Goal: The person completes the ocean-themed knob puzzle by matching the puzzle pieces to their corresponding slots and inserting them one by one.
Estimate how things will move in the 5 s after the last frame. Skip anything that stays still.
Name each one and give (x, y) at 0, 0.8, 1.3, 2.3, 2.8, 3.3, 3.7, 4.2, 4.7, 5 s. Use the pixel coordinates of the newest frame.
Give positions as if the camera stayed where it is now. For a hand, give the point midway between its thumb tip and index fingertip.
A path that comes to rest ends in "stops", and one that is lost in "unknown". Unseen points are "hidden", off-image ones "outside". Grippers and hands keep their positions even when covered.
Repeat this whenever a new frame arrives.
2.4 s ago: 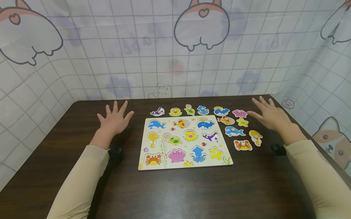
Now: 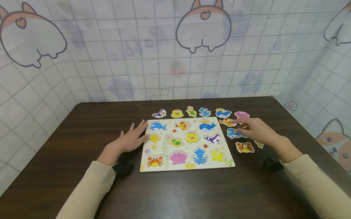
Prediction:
light blue dolphin puzzle piece: (236, 133) (236, 133) (236, 133) (236, 134) (234, 131) (229, 129) (220, 126) (206, 122) (192, 121) (182, 117)
right hand: (231, 127) (231, 131) (231, 132) (232, 132) (231, 129) (226, 127) (218, 125) (205, 120) (191, 119) (183, 116)

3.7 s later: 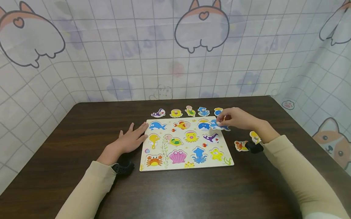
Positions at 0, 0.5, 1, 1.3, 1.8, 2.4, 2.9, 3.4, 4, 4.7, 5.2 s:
light blue dolphin puzzle piece: (218, 125) (205, 122) (191, 120) (181, 117) (173, 119) (165, 123) (159, 125) (157, 126) stops
right hand: (216, 124) (204, 120) (190, 118) (182, 116) (174, 118) (165, 122) (160, 123) (156, 124) stops

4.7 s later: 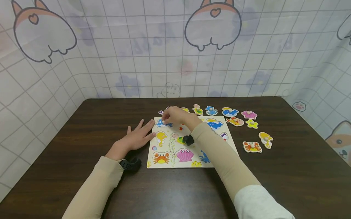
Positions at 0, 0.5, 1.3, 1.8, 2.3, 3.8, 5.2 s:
orange crab puzzle piece: (252, 147) (252, 147) (252, 147) (252, 147) (252, 147) (252, 147) (249, 140)
right hand: (163, 122) (162, 122) (179, 113) (209, 114) (231, 115) (247, 146) (244, 140)

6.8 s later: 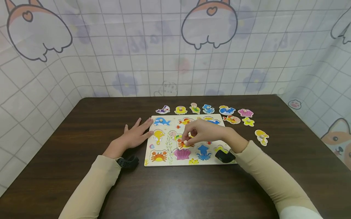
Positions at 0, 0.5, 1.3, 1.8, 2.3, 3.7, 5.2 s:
orange crab puzzle piece: (185, 143) (171, 145) (161, 153) (159, 156) stops
right hand: (184, 143) (170, 145) (161, 151) (158, 154) (157, 155) (185, 134) (252, 126)

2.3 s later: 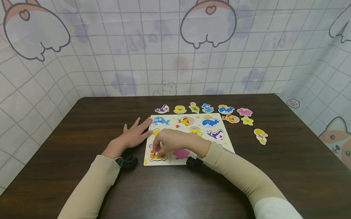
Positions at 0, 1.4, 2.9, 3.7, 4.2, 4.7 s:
right hand: (156, 154) (184, 133) (251, 125) (257, 136) (257, 136) (253, 131)

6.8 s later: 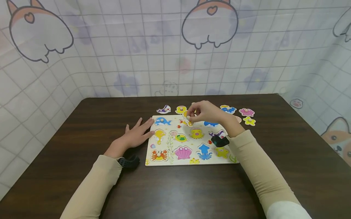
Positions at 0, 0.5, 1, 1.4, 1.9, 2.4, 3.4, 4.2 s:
yellow seahorse puzzle piece: (188, 119) (173, 125) (163, 131) (159, 136) stops
right hand: (188, 119) (174, 125) (164, 131) (160, 134) (159, 136) (159, 136) (177, 124) (215, 108)

